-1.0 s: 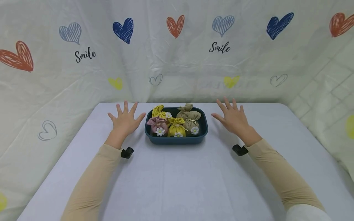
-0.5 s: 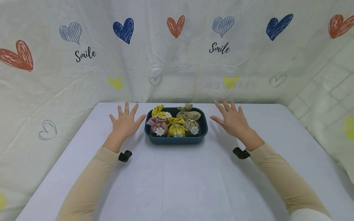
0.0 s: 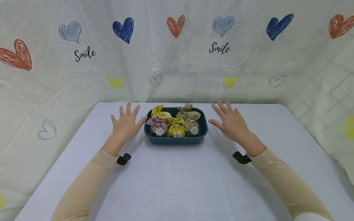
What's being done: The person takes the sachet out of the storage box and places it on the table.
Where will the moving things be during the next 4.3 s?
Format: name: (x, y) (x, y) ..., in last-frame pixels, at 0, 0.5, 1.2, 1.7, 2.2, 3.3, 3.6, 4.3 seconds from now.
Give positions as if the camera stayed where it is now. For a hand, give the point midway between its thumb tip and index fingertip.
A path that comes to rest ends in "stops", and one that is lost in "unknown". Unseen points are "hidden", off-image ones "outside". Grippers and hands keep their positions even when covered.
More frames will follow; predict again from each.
left hand: (147, 111) (148, 113) (153, 117) (156, 120) unknown
right hand: (216, 113) (213, 115) (205, 116) (196, 117) (190, 120) (186, 125) stops

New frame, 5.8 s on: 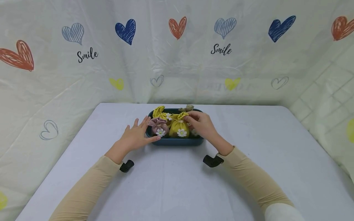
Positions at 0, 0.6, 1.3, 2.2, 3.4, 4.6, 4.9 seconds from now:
yellow drawstring sachet with white flower: (179, 126) (184, 124) (192, 122) (206, 121) (226, 120) (243, 121) (245, 120)
right hand: (188, 118) (194, 115) (203, 110) (217, 109) (238, 107) (255, 110) (257, 110)

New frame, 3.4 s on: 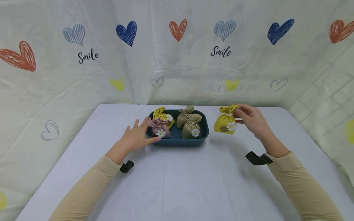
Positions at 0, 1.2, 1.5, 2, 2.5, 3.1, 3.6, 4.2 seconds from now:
yellow drawstring sachet with white flower: (226, 121) (242, 122) (244, 122) (246, 122) stops
right hand: (238, 109) (254, 111) (256, 111) stops

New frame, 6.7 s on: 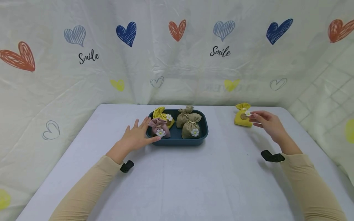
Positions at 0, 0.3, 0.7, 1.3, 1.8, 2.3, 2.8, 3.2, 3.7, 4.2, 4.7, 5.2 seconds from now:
right hand: (257, 115) (253, 115) (249, 114) (234, 116) (219, 121) (205, 125) (191, 128) (182, 128) (177, 126) (172, 125) (168, 124) (167, 124)

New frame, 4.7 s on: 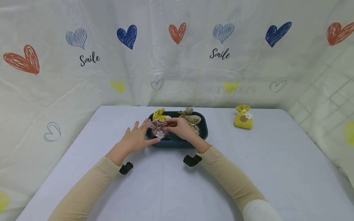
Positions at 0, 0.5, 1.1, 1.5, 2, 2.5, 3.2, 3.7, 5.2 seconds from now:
pink drawstring sachet with white flower: (159, 130) (159, 130) (160, 130) (161, 129) (164, 128) (168, 126) (174, 124) (178, 122) (191, 119)
right hand: (168, 125) (167, 125) (168, 124) (169, 124) (171, 122) (177, 119) (185, 116) (188, 114) (204, 111)

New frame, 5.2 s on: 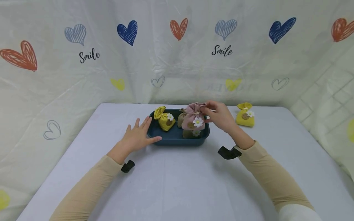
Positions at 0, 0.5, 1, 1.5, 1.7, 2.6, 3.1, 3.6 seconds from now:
pink drawstring sachet with white flower: (194, 118) (201, 117) (212, 116) (217, 117) (219, 118) (237, 120) (247, 121) (255, 123)
right hand: (206, 109) (215, 109) (225, 107) (231, 108) (233, 109) (252, 110) (262, 112) (270, 114)

